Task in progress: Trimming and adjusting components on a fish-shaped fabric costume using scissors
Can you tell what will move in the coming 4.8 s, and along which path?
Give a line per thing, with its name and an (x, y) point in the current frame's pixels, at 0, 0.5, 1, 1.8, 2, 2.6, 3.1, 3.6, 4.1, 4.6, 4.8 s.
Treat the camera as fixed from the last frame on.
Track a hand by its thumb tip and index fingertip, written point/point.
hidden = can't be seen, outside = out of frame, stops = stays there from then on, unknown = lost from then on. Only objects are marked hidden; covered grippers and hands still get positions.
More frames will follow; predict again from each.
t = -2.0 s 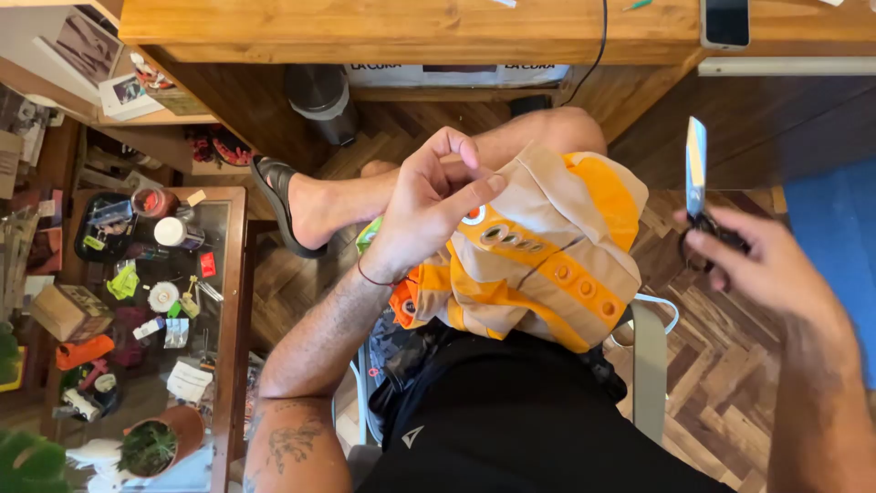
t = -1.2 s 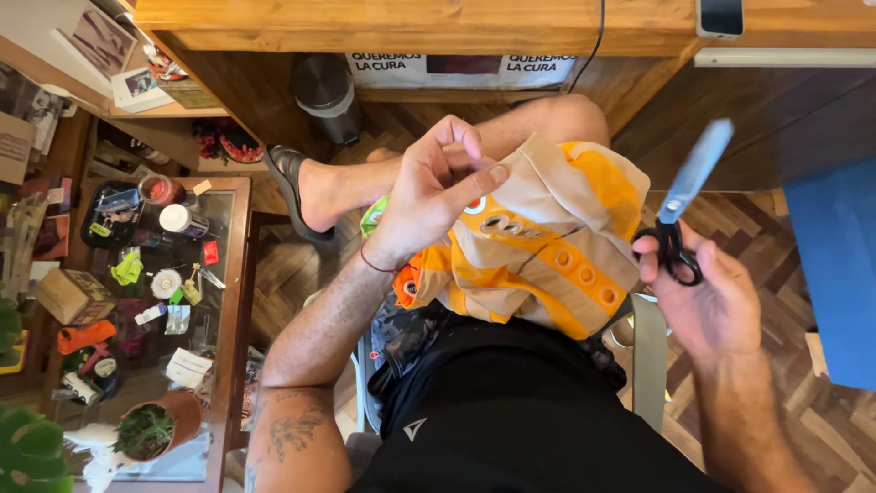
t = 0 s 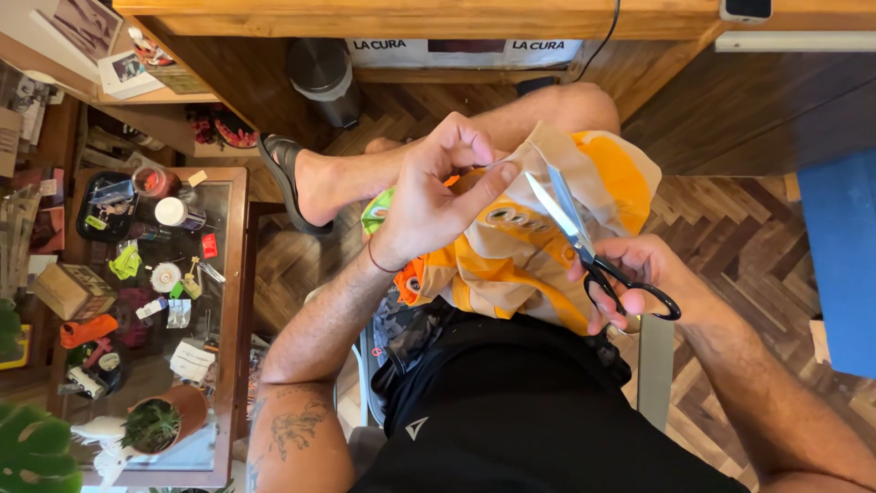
black-handled scissors: (589, 253) (584, 248) (583, 239) (619, 220) (633, 206) (643, 198) (657, 184) (677, 181) (683, 181) (684, 176) (686, 173)
left hand: (511, 176)/(492, 161) (510, 170)/(489, 162) (515, 172)/(470, 142) (523, 169)/(494, 151) (535, 165)/(504, 146) (544, 168)/(506, 145) (562, 151)/(533, 130) (585, 168)/(567, 133) (589, 178)/(573, 148) (590, 197)/(569, 148) (590, 196)/(574, 143)
right hand: (633, 312)/(578, 282) (614, 296)/(573, 276) (612, 300)/(568, 257) (646, 286)/(611, 234) (670, 275)/(627, 220) (677, 251)/(646, 224) (709, 208)/(658, 210) (743, 232)/(680, 204) (748, 222)/(688, 201) (755, 209)/(694, 190) (756, 201)/(695, 188)

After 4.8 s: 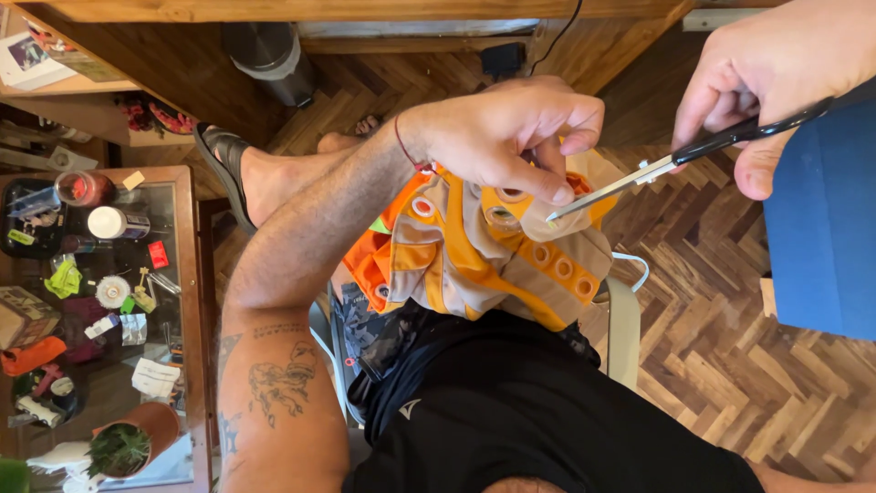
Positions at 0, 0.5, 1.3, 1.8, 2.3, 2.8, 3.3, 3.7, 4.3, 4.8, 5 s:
black-handled scissors: (671, 163) (729, 133) (663, 158) (648, 179) (645, 161) (667, 181) (647, 189) (626, 193) (628, 194) (708, 133) (624, 102)
orange and beige fabric fish costume: (493, 246) (504, 230) (502, 244) (496, 254) (499, 256) (503, 250) (508, 247) (502, 244) (501, 243) (508, 241) (511, 243)
left hand: (574, 205)/(557, 148) (555, 151)/(526, 118) (525, 178)/(505, 135) (528, 187)/(522, 152) (534, 200)/(547, 174) (533, 208)/(536, 166) (529, 201)/(527, 162) (521, 198)/(514, 157) (524, 196)/(513, 155) (520, 183)/(513, 138) (522, 180)/(514, 131)
right hand: (744, 197)/(679, 178) (776, 208)/(728, 149) (680, 197)/(714, 127) (792, 229)/(702, 133) (736, 201)/(744, 175) (685, 236)/(663, 149) (644, 234)/(653, 161) (621, 244)/(635, 175) (622, 240)/(635, 182) (611, 201)/(661, 159) (545, 186)/(584, 136)

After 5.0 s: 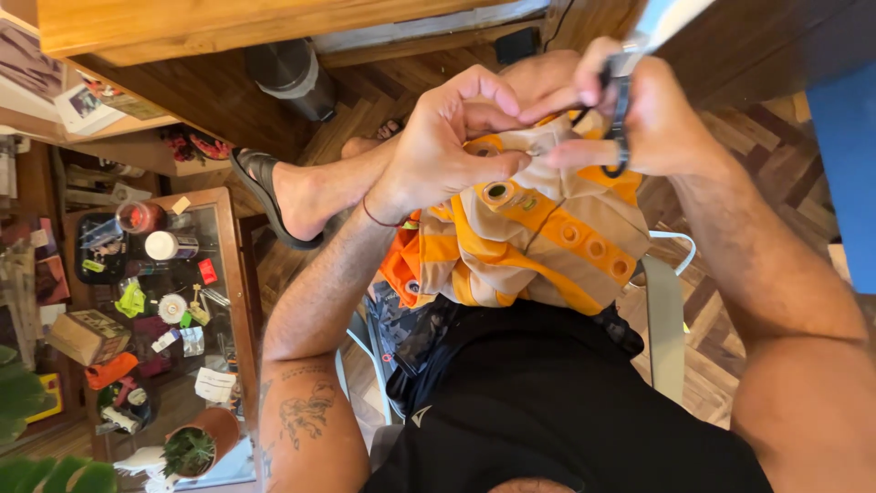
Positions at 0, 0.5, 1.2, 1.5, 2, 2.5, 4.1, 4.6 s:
black-handled scissors: (623, 68) (583, 39) (599, 4) outside (603, 42) outside outside outside
orange and beige fabric fish costume: (523, 223) (529, 215) (523, 197) (532, 212) (531, 238) (533, 200) hidden (505, 158)
left hand: (528, 160)/(514, 112) (514, 124)/(511, 119) (506, 45)/(514, 43) (538, 124)/(530, 120) (538, 181)/(555, 171) (457, 147)/(460, 175) unknown
right hand: (552, 164)/(586, 108) (526, 115)/(566, 78) (541, 99)/(579, 60) (543, 92)/(592, 50) (533, 116)/(583, 83) (639, 36)/outside outside outside

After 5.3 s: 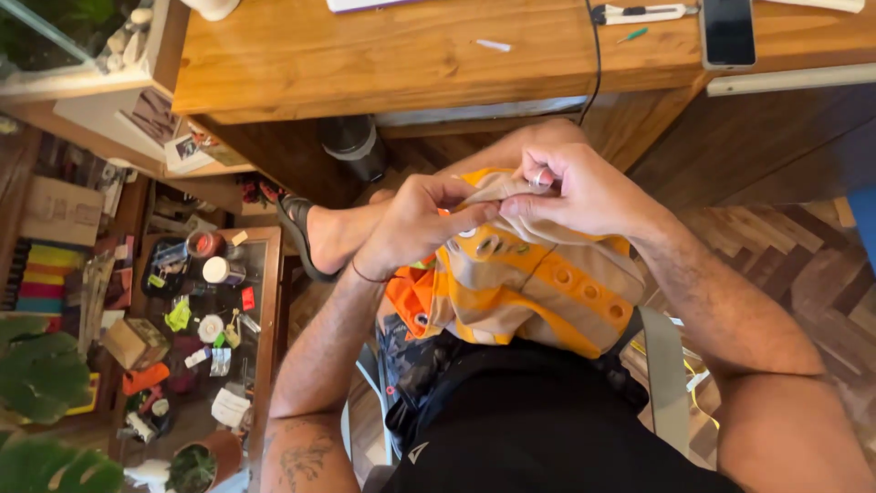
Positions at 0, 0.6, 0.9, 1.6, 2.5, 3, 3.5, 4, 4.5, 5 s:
orange and beige fabric fish costume: (517, 267) (519, 268) (518, 266) (513, 278) (519, 270) (519, 260) (517, 266) (508, 265) (501, 258) (503, 259)
white plastic grommet ring: (538, 179) (550, 158) (515, 199) (507, 230) (507, 211) (500, 176) (504, 191) hidden hidden hidden
left hand: (496, 221)/(499, 212) (496, 185)/(500, 185) (505, 189)/(507, 188) (509, 226)/(509, 214) (516, 212)/(514, 211) (504, 176)/(502, 182) (501, 194)/(495, 194) (503, 243)/(497, 241) (500, 265)/(499, 273) (496, 271)/(499, 268)
right hand: (508, 211)/(555, 183) (539, 173)/(545, 175) (526, 200)/(509, 194) (504, 241)/(512, 230) (518, 201)/(509, 194) (501, 172)/(498, 173) (507, 203)/(502, 181) (519, 236)/(517, 226) (548, 277)/(530, 256) (532, 251)/(542, 258)

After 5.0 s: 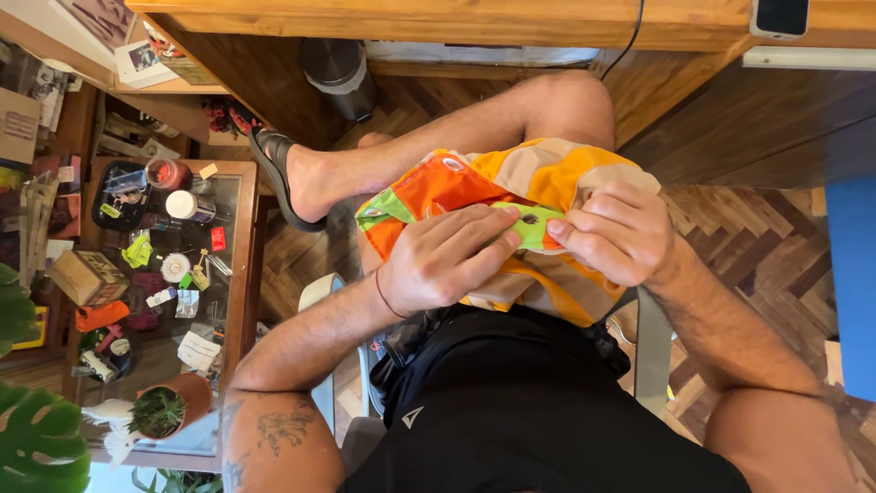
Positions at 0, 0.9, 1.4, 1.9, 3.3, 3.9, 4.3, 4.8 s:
orange and beige fabric fish costume: (520, 230) (515, 229) (508, 225) (508, 216) (497, 213) (495, 210) (485, 208) (488, 215)
left hand: (513, 244)/(515, 240) (512, 225)/(499, 238) (492, 209)/(492, 217) (494, 198)/(476, 212) (501, 231)/(485, 216) (487, 227)/(491, 226) (477, 245)/(493, 233) (473, 236)/(483, 228)
right hand: (553, 225)/(560, 232) (546, 216)/(551, 233) (524, 219)/(535, 234) (503, 210)/(506, 193) (509, 218)/(497, 211) (506, 214)/(498, 210) (502, 217)/(502, 209) (497, 223)/(502, 217)

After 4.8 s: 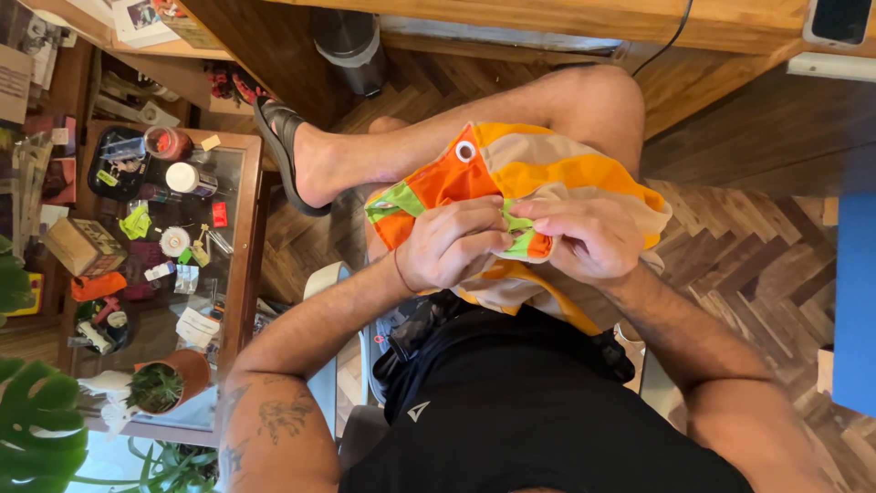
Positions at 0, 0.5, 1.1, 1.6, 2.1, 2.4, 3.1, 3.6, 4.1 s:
orange and beige fabric fish costume: (517, 223) (517, 223) (519, 223) (527, 231) (541, 230) (537, 233) (538, 238) (548, 222) (542, 219)
white plastic grommet ring: hidden hidden hidden (532, 172) (551, 161) (547, 154) hidden hidden hidden
left hand: (501, 246)/(511, 237) (502, 260)/(521, 246) (513, 253)/(529, 240) (523, 173)/(526, 158) (552, 161)/(550, 138) (541, 151)/(542, 131) (532, 185)/(535, 180) (552, 247)/(560, 233) (533, 249)/(547, 237)
right hand: (526, 232)/(532, 225) (538, 262)/(545, 239) (542, 239)/(549, 228) (551, 180)/(555, 155) (561, 159)/(560, 140) (561, 149)/(561, 128) (587, 182)/(585, 181) (577, 230)/(579, 216) (570, 218)/(568, 222)

